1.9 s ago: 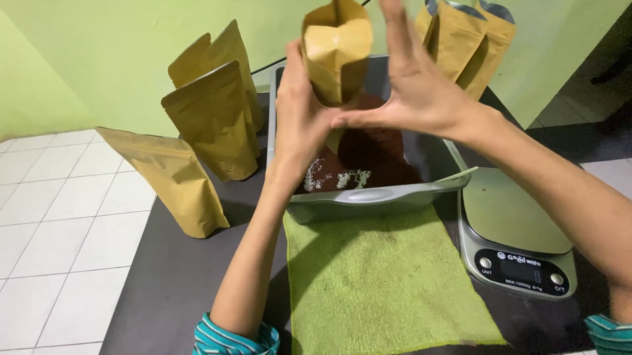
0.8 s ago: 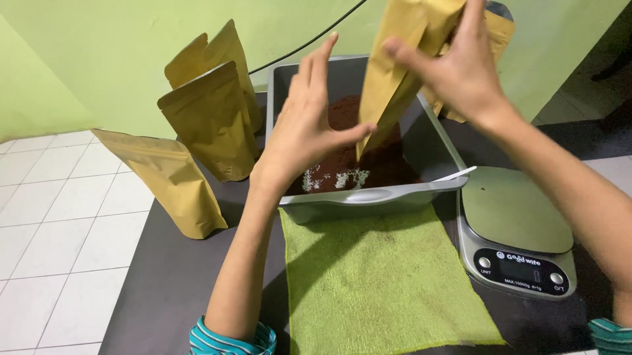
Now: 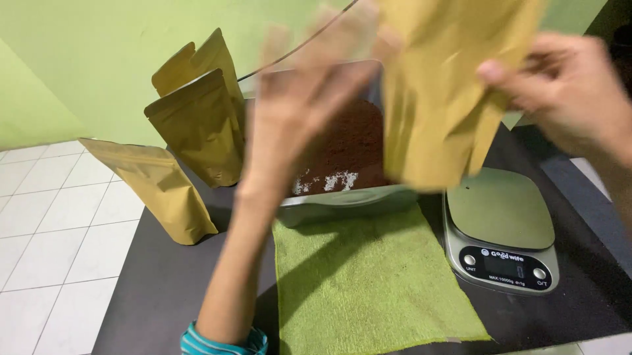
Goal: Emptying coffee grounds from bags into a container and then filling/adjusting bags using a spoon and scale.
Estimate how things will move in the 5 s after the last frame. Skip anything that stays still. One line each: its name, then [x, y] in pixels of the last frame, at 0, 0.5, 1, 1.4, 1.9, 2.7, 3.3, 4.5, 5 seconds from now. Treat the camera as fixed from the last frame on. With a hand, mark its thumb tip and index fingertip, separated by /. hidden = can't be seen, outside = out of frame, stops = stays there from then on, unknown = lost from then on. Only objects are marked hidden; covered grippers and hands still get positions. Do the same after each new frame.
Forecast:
yellow kraft paper pouch: [449, 84] [447, 87] [432, 82] stops
yellow kraft paper pouch: [160, 191] [160, 191] [147, 196] [353, 225] [396, 249] [400, 248] [386, 151] [347, 60] [308, 70]
left hand: [314, 60]/[388, 40] [161, 169]/[148, 135] [121, 162]/[120, 154] [345, 191]/[354, 153] [430, 215]/[417, 218] [398, 186]/[385, 194] [340, 149]/[387, 148] [329, 96]/[297, 67] [336, 110]/[294, 58]
right hand: [479, 72]/[497, 85] [459, 94]/[457, 92] [481, 112]/[484, 94] [511, 197]/[500, 172] [439, 235]/[444, 211] [443, 260]/[446, 276] [459, 27]/[461, 40] [342, 64]/outside [315, 77]/outside

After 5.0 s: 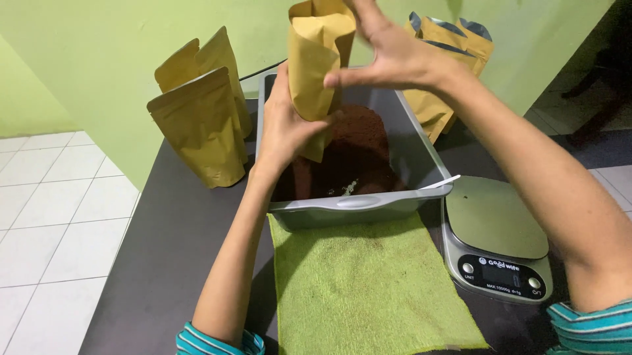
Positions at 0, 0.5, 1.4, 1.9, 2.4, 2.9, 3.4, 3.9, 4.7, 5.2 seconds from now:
yellow kraft paper pouch: [316, 74] [308, 72] [384, 54] [387, 53] [398, 105] [556, 97] [485, 99] [498, 94] stops
yellow kraft paper pouch: [201, 128] [201, 128] [201, 128] [201, 128] [201, 128] [201, 128] [210, 127] [175, 137] [407, 275] [402, 297]
left hand: [341, 115]/[301, 61] [335, 107]/[291, 56] [298, 89]/[284, 66] [313, 97]/[296, 68] [343, 104]/[370, 61] [303, 90]/[280, 38] [189, 103]/[175, 89] [137, 91]/[130, 82] [459, 249]/[442, 250] [453, 271]/[446, 274]
right hand: [325, 82]/outside [319, 106]/outside [378, 14]/outside [381, 18]/outside [487, 103]/[445, 58] [565, 133]/[560, 109] [478, 126]/[480, 125] [516, 143]/[510, 150] [430, 273]/[443, 240] [445, 280]/[450, 271]

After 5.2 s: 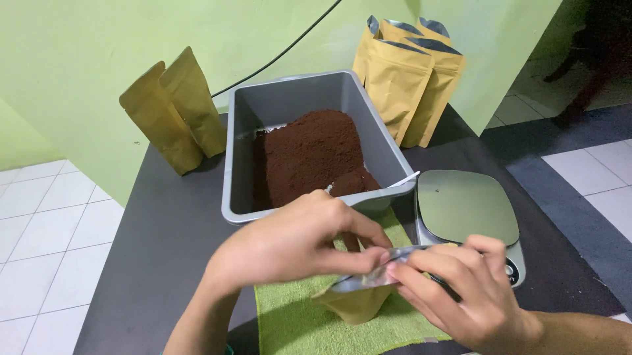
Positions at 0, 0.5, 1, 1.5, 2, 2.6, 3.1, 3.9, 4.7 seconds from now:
yellow kraft paper pouch: [357, 294] [369, 305] [360, 309] [361, 288] [362, 254] [316, 146] [298, 141] [301, 68] [277, 86]
left hand: [388, 265]/[389, 268] [393, 266]/[382, 276] [379, 282]/[362, 285] [345, 234]/[319, 243] [330, 147]/[376, 142] [321, 123]/[340, 131] [284, 97]/[313, 104] [155, 86]/[165, 75] [153, 84]/[165, 74]
right hand: [398, 275]/[400, 266] [425, 262]/[412, 281] [416, 266]/[390, 269] [399, 284]/[401, 298] [383, 193]/[395, 206] [369, 49]/[371, 54] [321, 180]/[300, 154] [292, 39]/[314, 21] [279, 54]/[292, 29]

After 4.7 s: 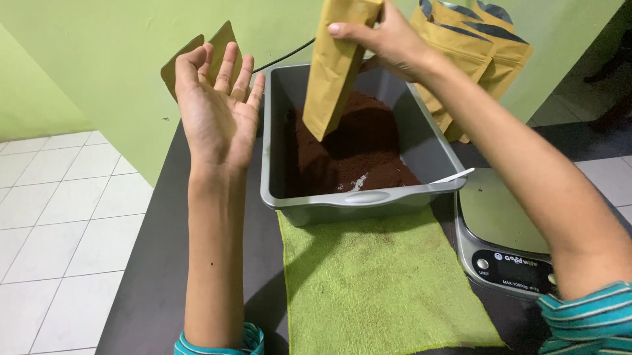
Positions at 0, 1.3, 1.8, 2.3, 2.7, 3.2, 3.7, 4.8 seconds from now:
yellow kraft paper pouch: [338, 64] hidden hidden [379, 58] [322, 76] [299, 68] [299, 68] [383, 52]
left hand: [203, 55]/[211, 46] [221, 53]/[224, 50] [226, 56]/[227, 53] [250, 52]/[248, 45] [350, 110]/[268, 21] [334, 97]/[279, 45] [327, 88]/[276, 33] [371, 120]/[314, 20]

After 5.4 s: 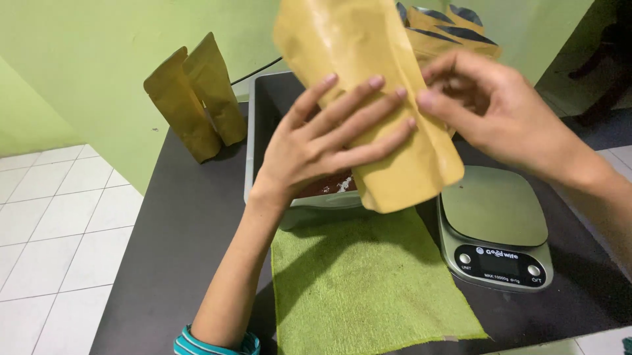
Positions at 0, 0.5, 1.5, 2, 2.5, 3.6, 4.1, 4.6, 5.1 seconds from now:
yellow kraft paper pouch: [370, 99] [601, 24] [509, 66] stops
yellow kraft paper pouch: [181, 106] [181, 106] [176, 117] [303, 128] [402, 221] [386, 243] [399, 231] [389, 137] [318, 113]
left hand: [377, 105]/[416, 116] [170, 56]/[95, 9] [151, 108]/[161, 116] [236, 80]/[237, 110] [400, 241]/[384, 198] [416, 209]/[413, 208] [385, 174]/[375, 189] [361, 124]/[386, 84] [313, 77]/[329, 96]
right hand: [421, 103]/[416, 90] outside [547, 132]/[544, 121] [556, 188]/[563, 132] [452, 228]/[451, 176] [441, 209]/[425, 201] [451, 230]/[443, 241] [435, 64]/[431, 58] [345, 139]/[325, 66]

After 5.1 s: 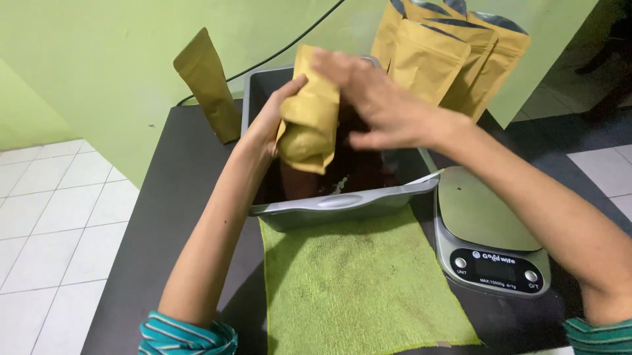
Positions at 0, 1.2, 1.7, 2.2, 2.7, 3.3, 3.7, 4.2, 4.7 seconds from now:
yellow kraft paper pouch: [310, 113] [310, 45] [283, 32] [280, 30] [334, 40] [371, 27] [345, 25] [341, 58] [447, 56]
left hand: [307, 75]/[323, 94] [334, 95]/[295, 36] [318, 70]/[267, 40] [308, 61]/[259, 36] [302, 51]/[276, 17] [301, 57]/[292, 45] [340, 85]/[293, 16] [323, 38]/[325, 26] [380, 24]/[420, 40]
right hand: [338, 141]/[316, 65] [302, 32]/[299, 1] [286, 3]/outside [287, 24]/outside [320, 22]/outside outside [329, 58]/outside [430, 56]/[400, 42] [496, 73]/[480, 46]

